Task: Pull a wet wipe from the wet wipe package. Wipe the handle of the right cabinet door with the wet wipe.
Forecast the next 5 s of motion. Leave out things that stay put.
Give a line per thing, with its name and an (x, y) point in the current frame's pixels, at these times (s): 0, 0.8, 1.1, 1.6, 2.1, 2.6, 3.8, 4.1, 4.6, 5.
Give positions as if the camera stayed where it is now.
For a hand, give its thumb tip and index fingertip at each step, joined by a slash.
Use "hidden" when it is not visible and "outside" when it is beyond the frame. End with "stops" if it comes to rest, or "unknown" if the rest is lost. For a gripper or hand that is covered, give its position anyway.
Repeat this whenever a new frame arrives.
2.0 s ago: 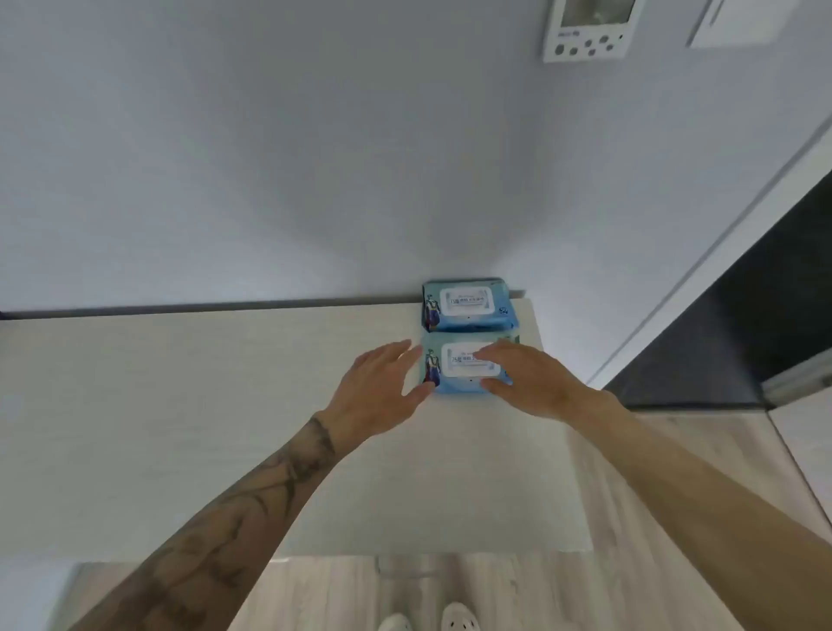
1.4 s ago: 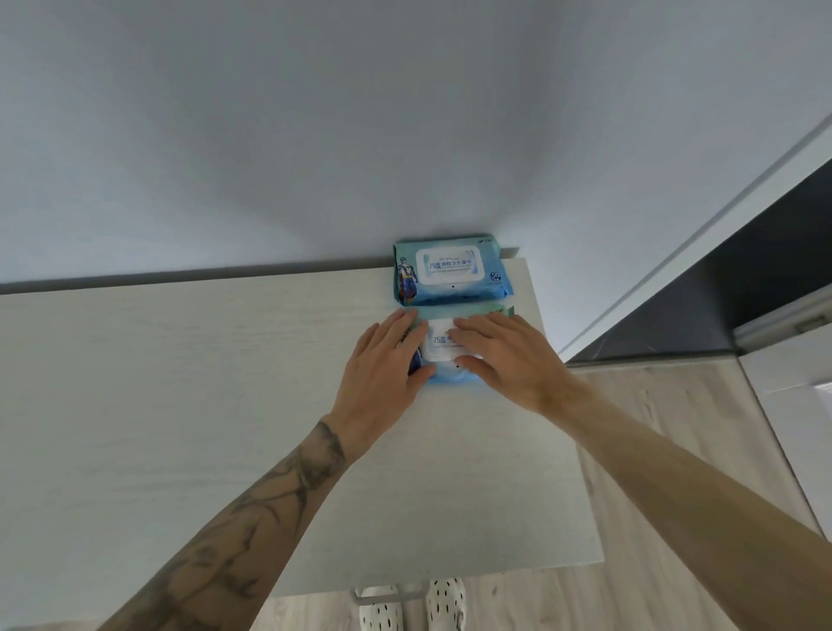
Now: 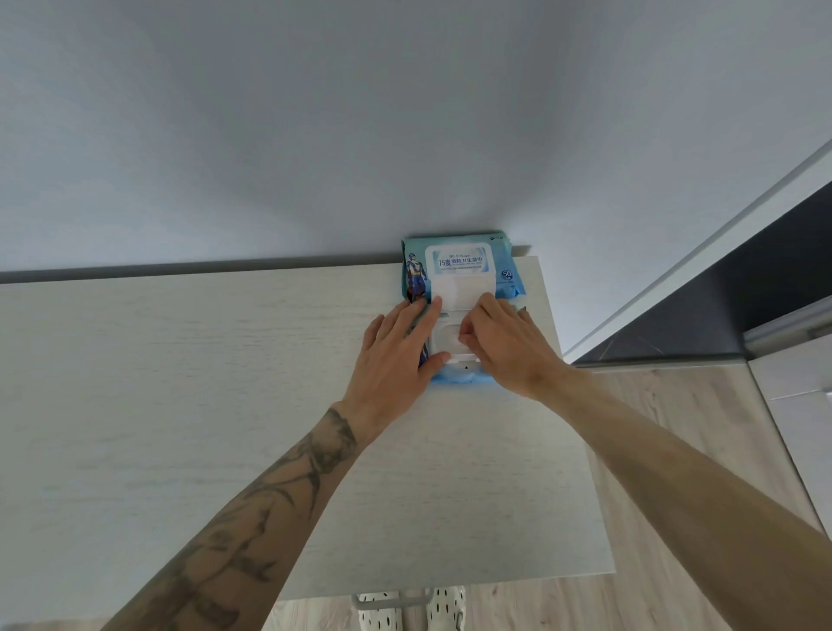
white wet wipe: hidden (462, 334) (477, 283) (484, 304) (492, 334) (459, 426) outside (416, 599) (408, 596) (394, 599)
white flip lid of blue wet wipe package: (462, 294) (462, 294) (458, 296) (473, 342) (472, 344) (468, 338) stops
left hand: (443, 349)/(428, 293) (446, 349)/(430, 291) (454, 342)/(422, 285) (459, 357)/(450, 327) (461, 353)/(453, 335) (366, 465)/(356, 412) (315, 587)/(303, 572) (318, 583)/(301, 576) (317, 570)/(301, 560) (322, 567)/(307, 556)
right hand: (463, 329)/(469, 328) (464, 323)/(471, 318) (491, 280)/(498, 279) (500, 308)/(509, 307) (504, 334)/(514, 329) (486, 424)/(492, 426) outside (431, 606)/(428, 605) (420, 602)/(422, 600) (406, 602)/(405, 603)

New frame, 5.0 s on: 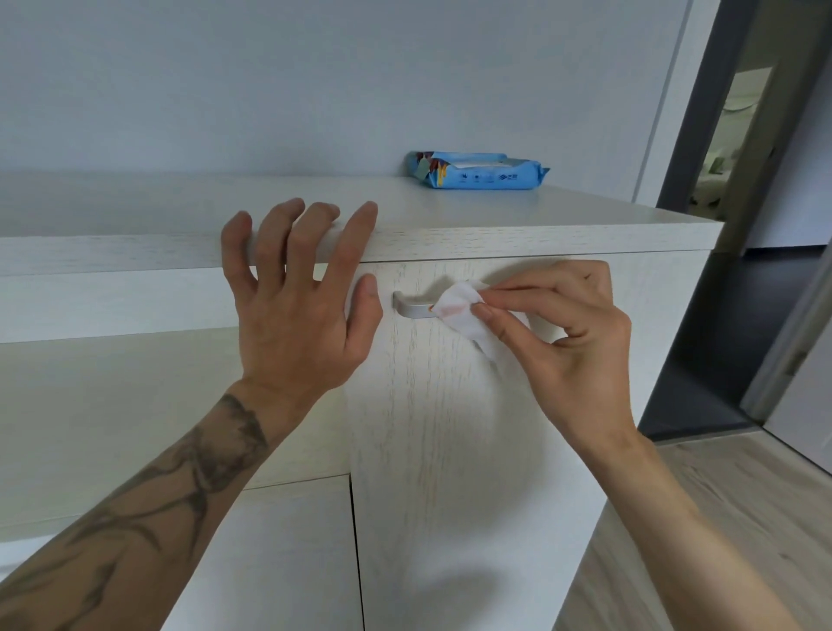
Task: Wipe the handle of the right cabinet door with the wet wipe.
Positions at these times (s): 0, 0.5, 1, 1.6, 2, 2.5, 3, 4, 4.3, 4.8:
white wet wipe: (464, 311) (493, 337) (501, 328) (439, 339) (433, 361) (476, 353) (429, 363) (411, 361) (425, 335) (425, 334)
left hand: (354, 262)/(342, 201) (353, 262)/(341, 204) (355, 262)/(342, 203) (356, 266)/(345, 204) (357, 264)/(346, 205) (356, 265)/(349, 203) (313, 275)/(281, 195) (336, 270)/(266, 197) stops
right hand: (483, 310)/(483, 297) (493, 307)/(493, 295) (505, 295)/(503, 285) (436, 309)/(434, 294) (420, 307)/(418, 293) (471, 304)/(472, 293) (417, 307)/(419, 293) (406, 300)/(405, 299) (401, 292)/(402, 300) (399, 296)/(402, 301)

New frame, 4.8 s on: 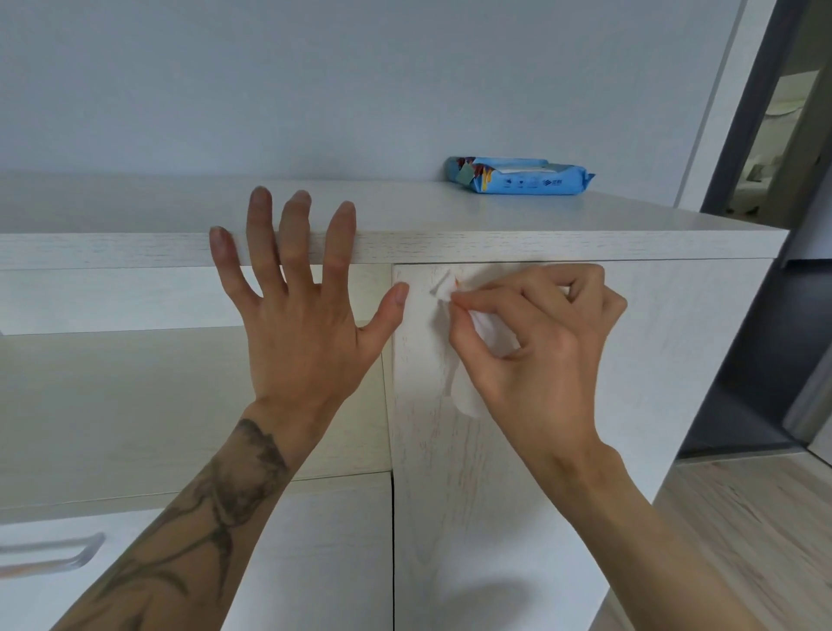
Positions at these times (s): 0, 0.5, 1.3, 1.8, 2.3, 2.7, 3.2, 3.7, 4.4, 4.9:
white wet wipe: (484, 334) (475, 323) (537, 351) (558, 361) (551, 365) (556, 373) (507, 378) (471, 344) (508, 384) (262, 492)
left hand: (393, 270)/(331, 196) (396, 272)/(334, 196) (387, 273)/(331, 214) (384, 269)/(330, 213) (388, 270)/(332, 210) (387, 271)/(331, 213) (390, 272)/(333, 213) (390, 272)/(335, 214) (387, 293)/(334, 219) (84, 494)/(58, 447)
right hand: (459, 297)/(461, 301) (487, 311)/(489, 305) (542, 313)/(542, 303) (580, 313)/(581, 302) (586, 319)/(585, 300) (571, 319)/(579, 302) (507, 311)/(502, 297) (471, 305)/(468, 300) (526, 348)/(522, 342) (266, 437)/(265, 436)

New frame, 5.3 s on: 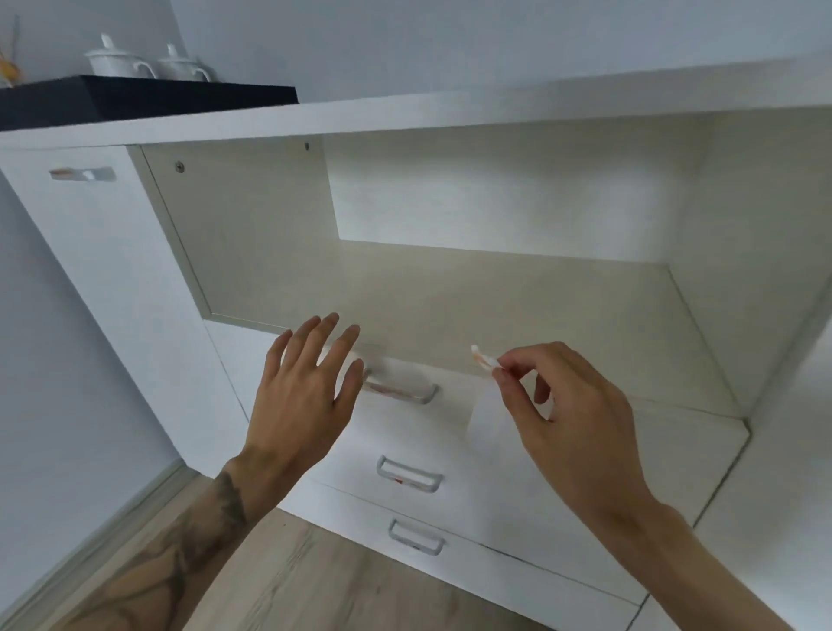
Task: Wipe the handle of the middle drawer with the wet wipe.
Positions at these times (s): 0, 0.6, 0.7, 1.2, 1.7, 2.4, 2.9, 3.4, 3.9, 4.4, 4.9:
white wet wipe: (487, 410) (396, 426) (403, 423) (399, 423) (383, 424) (369, 415) (370, 413) (361, 410) (364, 412) (373, 413) (365, 411)
left hand: (358, 360)/(351, 327) (328, 361)/(334, 326) (327, 361)/(333, 327) (327, 361)/(332, 327) (328, 361)/(332, 328) (335, 357)/(335, 328) stops
right hand: (502, 376)/(505, 374) (420, 396)/(414, 400) (423, 403)/(419, 403) (410, 413)/(410, 396) (398, 398)/(399, 388) (384, 393)/(384, 384) (387, 391)/(386, 387) (362, 386)/(370, 383) (370, 388)/(376, 385) stops

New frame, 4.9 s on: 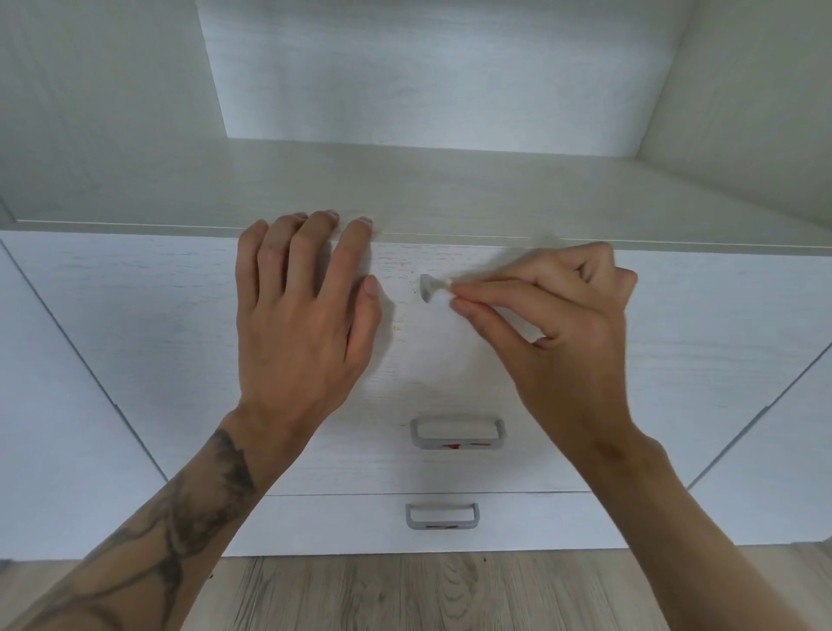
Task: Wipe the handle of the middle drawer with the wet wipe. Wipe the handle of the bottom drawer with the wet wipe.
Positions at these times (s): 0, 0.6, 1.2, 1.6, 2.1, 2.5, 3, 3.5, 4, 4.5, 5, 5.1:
white wet wipe: (451, 338) (498, 338) (502, 339) (509, 352) (519, 345) (468, 298) (438, 303) (438, 301) (421, 316) (467, 310) (503, 425) (493, 452)
left hand: (351, 268)/(338, 222) (352, 269)/(339, 223) (352, 269)/(337, 221) (352, 269)/(337, 222) (352, 269)/(337, 223) (351, 268)/(338, 222) (351, 270)/(338, 221) (351, 270)/(336, 220) (349, 269)/(336, 220) (350, 268)/(335, 218) (353, 350)/(349, 282) (357, 392)/(356, 330)
right hand: (467, 298)/(467, 291) (538, 300)/(545, 289) (543, 325)/(557, 300) (547, 330)/(554, 315) (552, 325)/(555, 311) (464, 304)/(464, 302) (429, 269)/(426, 286) (419, 272)/(421, 275) (436, 281)/(434, 287) (492, 300)/(493, 298) (529, 406)/(527, 395) (515, 429)/(507, 416)

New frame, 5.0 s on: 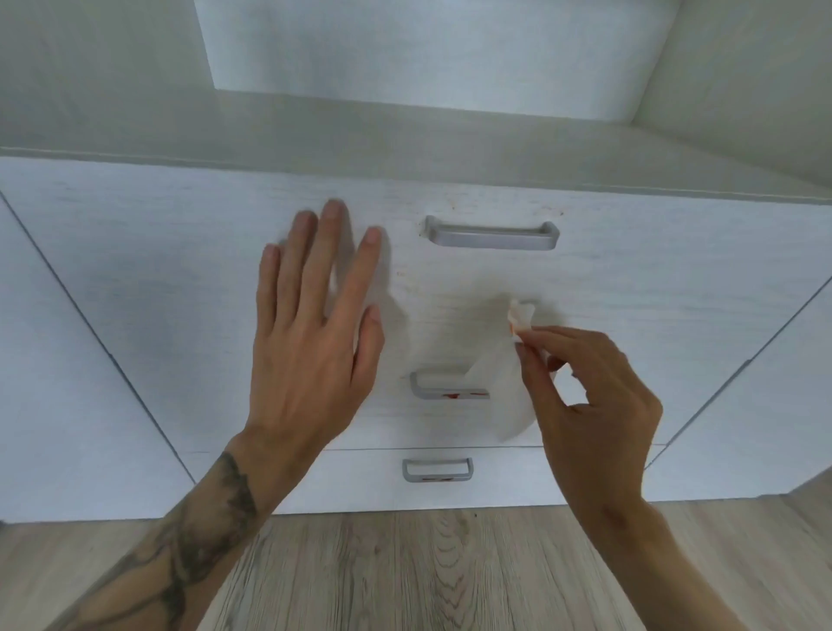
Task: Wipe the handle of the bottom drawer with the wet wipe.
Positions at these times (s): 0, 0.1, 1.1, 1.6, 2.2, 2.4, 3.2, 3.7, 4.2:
white wet wipe: (504, 368) (493, 396) (484, 396) (467, 404) (440, 405) (450, 408) (426, 404) (444, 404) (410, 397)
left hand: (356, 294)/(353, 222) (360, 339)/(358, 276) (369, 397)/(355, 344) (368, 394)/(353, 343) stops
right hand: (529, 350)/(528, 338) (514, 375)/(507, 362) (489, 401)/(489, 385) (480, 397)/(480, 386) (453, 397)/(453, 386) (465, 395)/(467, 388) (441, 396)/(443, 389) (458, 390)/(460, 387) (424, 391)/(430, 384)

